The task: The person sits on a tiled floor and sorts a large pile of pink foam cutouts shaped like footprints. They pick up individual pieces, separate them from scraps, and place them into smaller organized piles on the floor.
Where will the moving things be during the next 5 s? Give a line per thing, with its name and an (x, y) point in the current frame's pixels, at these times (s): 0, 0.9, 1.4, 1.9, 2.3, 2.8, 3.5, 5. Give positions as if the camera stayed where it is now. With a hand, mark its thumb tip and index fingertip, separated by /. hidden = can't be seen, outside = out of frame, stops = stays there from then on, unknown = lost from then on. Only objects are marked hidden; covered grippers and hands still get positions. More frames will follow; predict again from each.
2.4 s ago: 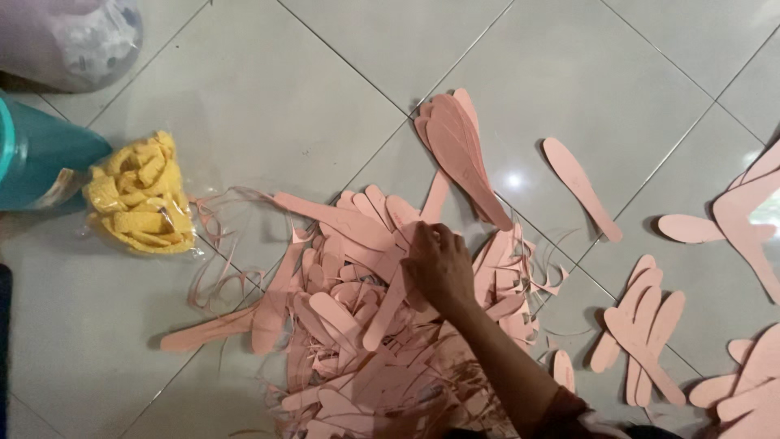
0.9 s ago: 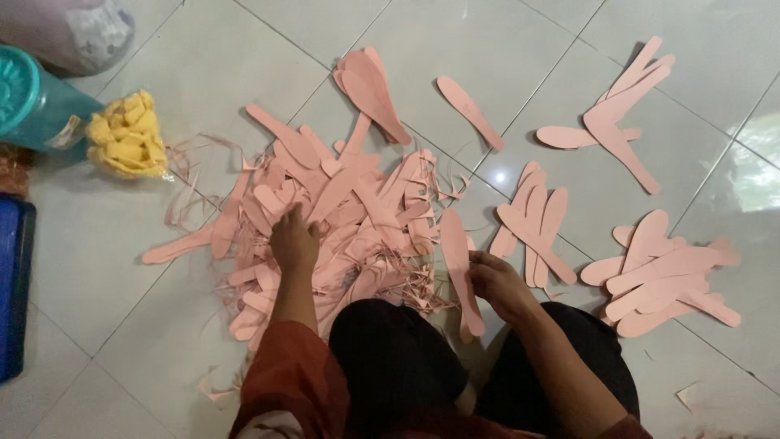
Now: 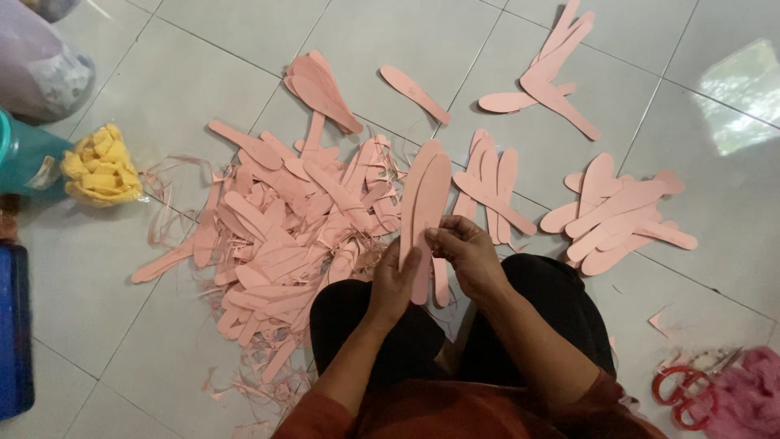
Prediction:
pink foam cutout: (429, 213) (453, 220) (425, 207) (431, 204) (428, 214) (426, 93) stops
pink foam cutout: (413, 201) (430, 216) (394, 201) (377, 206) (379, 215) (390, 214) (525, 76) (537, 65)
pink foam cutout: (440, 276) (440, 276) (440, 276) (440, 276) (440, 276) (440, 276) (440, 276) (442, 239)
left hand: (414, 248)/(419, 245) (429, 280)/(430, 277) (409, 263)/(417, 259) (381, 262)/(385, 257) (385, 259)/(391, 252) (402, 265)/(402, 252) (398, 251)/(397, 238) (336, 249)/(340, 236)
right hand: (433, 230)/(433, 225) (446, 221)/(440, 221) (419, 247)/(412, 245) (432, 242)/(423, 235) (440, 242)/(440, 227) (454, 145)/(466, 125) (528, 115)/(530, 109) (449, 238)/(441, 235)

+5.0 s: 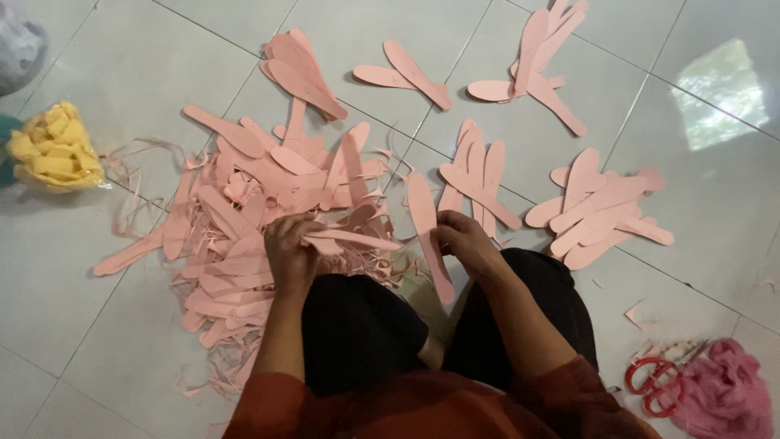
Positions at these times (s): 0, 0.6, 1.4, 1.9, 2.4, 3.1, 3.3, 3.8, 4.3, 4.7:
pink foam cutout: (428, 232) (456, 199) stops
pair of pink foam cutouts: (347, 240) (384, 271) (390, 220) (377, 224) (393, 207) (506, 46) (500, 45) stops
pink foam cutout: hidden hidden hidden hidden (347, 156) (347, 156) (347, 156) (364, 162) (264, 77) (290, 118)
pink foam cutout: hidden hidden hidden hidden hidden hidden hidden hidden (358, 194) (424, 238)
square-ended pink foam strip: hidden hidden hidden hidden hidden hidden hidden (365, 179) (307, 70) (392, 122)
left hand: (317, 240)/(322, 226) (363, 235)/(380, 221) (364, 212)/(380, 195) (358, 207)/(370, 190) (383, 210)/(396, 203) (339, 224)/(330, 214) (343, 201)/(331, 183) (336, 190)/(333, 182) (324, 146)/(315, 132) (337, 177)/(336, 164)
right hand: (434, 230)/(426, 227) (385, 285)/(383, 263) (420, 241)/(419, 208) (423, 245)/(417, 225) (407, 237)/(404, 231) (375, 190)/(381, 182) (364, 210)/(372, 188) (390, 230)/(389, 213) (390, 207)/(396, 178) (415, 225)/(410, 225)

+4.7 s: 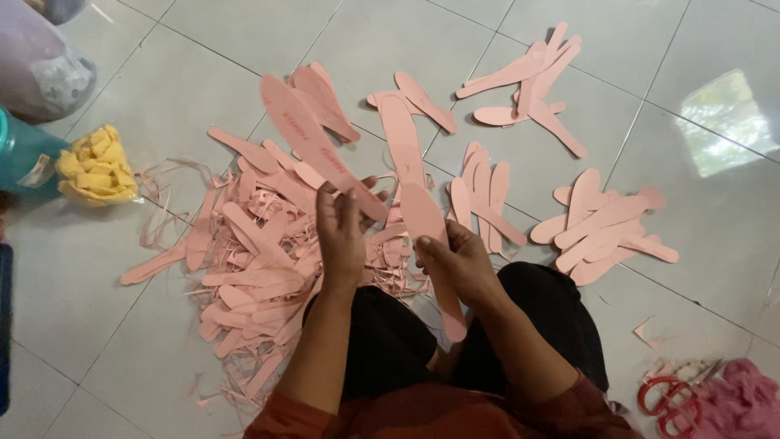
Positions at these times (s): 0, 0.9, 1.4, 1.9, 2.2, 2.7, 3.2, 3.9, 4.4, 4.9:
pink foam cutout: (311, 140) (433, 216) (426, 231) (424, 245) (422, 226) (428, 128) (379, 122) stops
pink foam cutout: (431, 254) (457, 248) (447, 247) (451, 236) (591, 222) (609, 209) stops
square-ended pink foam strip: (402, 144) (535, 166) (508, 152) (456, 199) (656, 167) (511, 178) (433, 221) (422, 231) stops
left hand: (351, 192)/(351, 181) (426, 276)/(414, 244) (432, 282)/(430, 275) (422, 275)/(422, 267) (419, 269)/(423, 261) (426, 177)/(413, 167) (351, 229)/(334, 221) (276, 261)/(230, 290) (262, 293)/(200, 307) (265, 314)/(255, 251)
right hand: (423, 238)/(419, 238) (495, 214)/(460, 202) (488, 214)/(465, 217) (461, 243)/(451, 240) (630, 221)/(610, 223) (517, 220)/(503, 215) (445, 249)/(439, 253) (442, 259)/(438, 258) stops

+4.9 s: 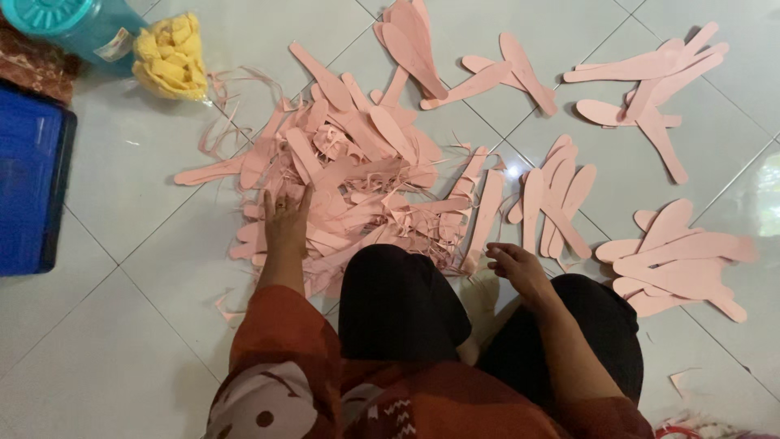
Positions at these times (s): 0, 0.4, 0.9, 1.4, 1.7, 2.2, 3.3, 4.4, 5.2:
bunch of pink foam cutouts: hidden (285, 244) (297, 148) (459, 300) (470, 307) (442, 240) (485, 258) (464, 253) (472, 256)
pink foam cutout: hidden hidden hidden hidden hidden hidden (516, 204) (638, 124) (659, 99)
pink foam cutout: hidden hidden hidden hidden hidden hidden (514, 179) (494, 187) (549, 197)
left hand: (301, 250)/(306, 186) (299, 245)/(290, 231) (323, 189)/(298, 174) (474, 319)/(473, 308) (489, 332)/(493, 317) (464, 286)/(454, 251) (497, 284)/(492, 272) (471, 270)/(477, 262) (482, 249)/(487, 247)
right hand: (495, 249)/(488, 247) (493, 247)/(486, 244) (459, 256)/(452, 243) (480, 262)/(481, 263) (497, 258)/(498, 257) (490, 279)/(519, 253) (528, 264)/(541, 219) (615, 173)/(613, 161) (536, 224)/(529, 218)

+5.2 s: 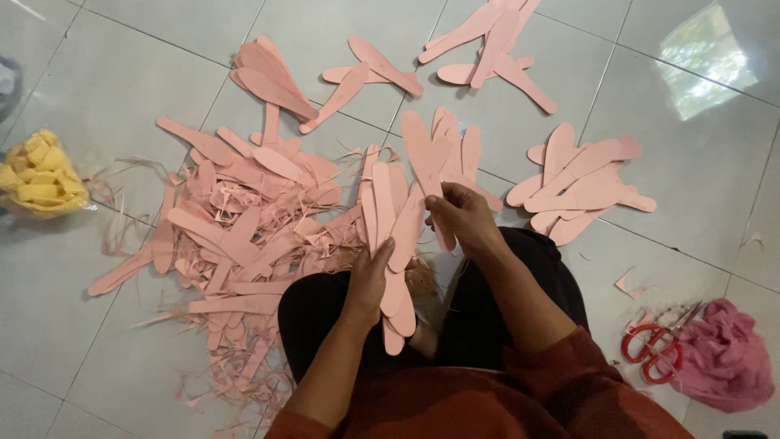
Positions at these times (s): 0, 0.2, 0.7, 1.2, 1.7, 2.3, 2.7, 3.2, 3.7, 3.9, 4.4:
bunch of pink foam cutouts: (388, 250) (387, 246) (383, 233) (387, 229) (366, 229) (379, 227) (370, 247) (370, 225) (377, 221) (376, 220) (398, 217)
pink foam cutout: (425, 171) (447, 158) (464, 165) stops
pair of pink foam cutouts: (407, 232) (411, 215) (422, 218) (408, 229) (425, 235) (419, 264) (395, 181) (371, 85) stops
left hand: (392, 241)/(400, 236) (399, 238)/(401, 231) (379, 218)/(389, 220) (398, 222)/(399, 212) (360, 216)/(373, 203) (379, 223)/(395, 218) (364, 223)/(368, 212) (369, 215)/(366, 205) (365, 212)/(368, 200) (359, 206)/(369, 198) (342, 208)/(358, 191)
right hand: (431, 199)/(427, 195) (451, 189)/(446, 183) (444, 204)/(439, 188) (434, 190)/(452, 157) (470, 188)/(469, 163) (437, 197)/(433, 197) (461, 153)/(458, 150) (386, 184)/(389, 178) (393, 205)/(388, 202) (387, 212)/(385, 203) (399, 206)/(394, 200)

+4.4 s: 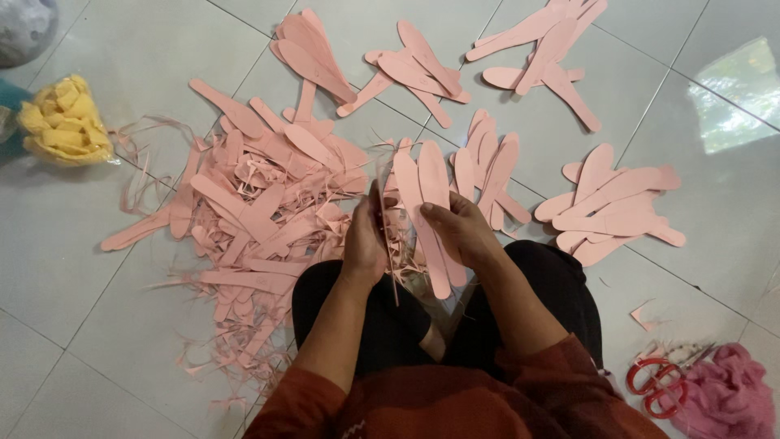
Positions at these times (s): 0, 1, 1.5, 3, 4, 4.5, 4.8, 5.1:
bunch of pink foam cutouts: (427, 217) (523, 185) (505, 155) (388, 73) stops
pink foam cutout: hidden hidden hidden (342, 215) (404, 204) (366, 123) (327, 75) (327, 75)
pink foam cutout: hidden hidden hidden (311, 191) (367, 210) (336, 208) (345, 205) (425, 215)
left hand: (368, 199)/(386, 184) (371, 203)/(372, 190) (306, 221)/(288, 205) (313, 179)/(339, 173) (372, 205)/(387, 197) (353, 215)/(352, 207) (359, 211)/(354, 196) (412, 224)/(403, 202)
right hand: (428, 206)/(422, 198) (534, 188)/(529, 184) (515, 153)/(509, 138) (400, 208)/(400, 200) (398, 246)/(393, 243) (375, 156)/(369, 153) (362, 152)/(355, 154) (437, 195)/(430, 199)

